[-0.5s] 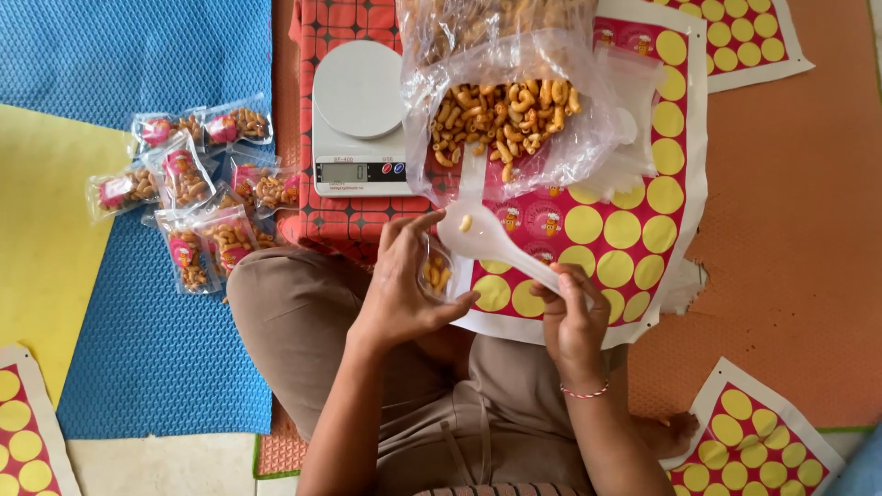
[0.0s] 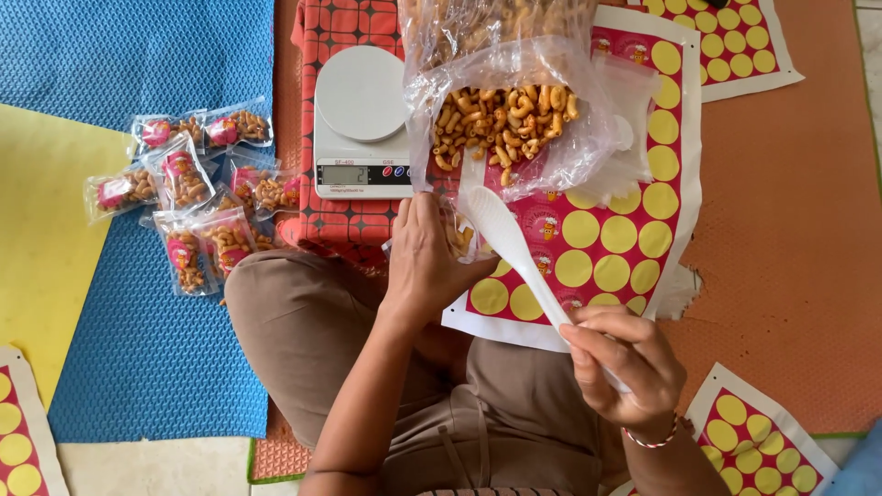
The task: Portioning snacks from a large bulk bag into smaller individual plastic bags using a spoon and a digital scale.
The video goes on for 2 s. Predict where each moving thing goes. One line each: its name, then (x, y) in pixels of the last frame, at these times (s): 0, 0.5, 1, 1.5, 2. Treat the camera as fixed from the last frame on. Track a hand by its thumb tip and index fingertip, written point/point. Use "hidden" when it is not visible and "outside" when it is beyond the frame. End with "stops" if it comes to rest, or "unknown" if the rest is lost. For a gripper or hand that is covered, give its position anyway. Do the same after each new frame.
white plastic spoon: (529, 271) (505, 197) (485, 186) stops
small clear plastic bag of snacks: (459, 237) (445, 255) (473, 237) (483, 257) (491, 278)
left hand: (493, 257)/(445, 202) (484, 267)/(436, 239) (524, 261)/(461, 219) (497, 307)/(478, 249) (504, 315)/(493, 278)
right hand: (571, 341)/(569, 327) (536, 216)/(525, 199) (525, 242)/(537, 187) (505, 251)/(497, 225) (529, 273)/(522, 260)

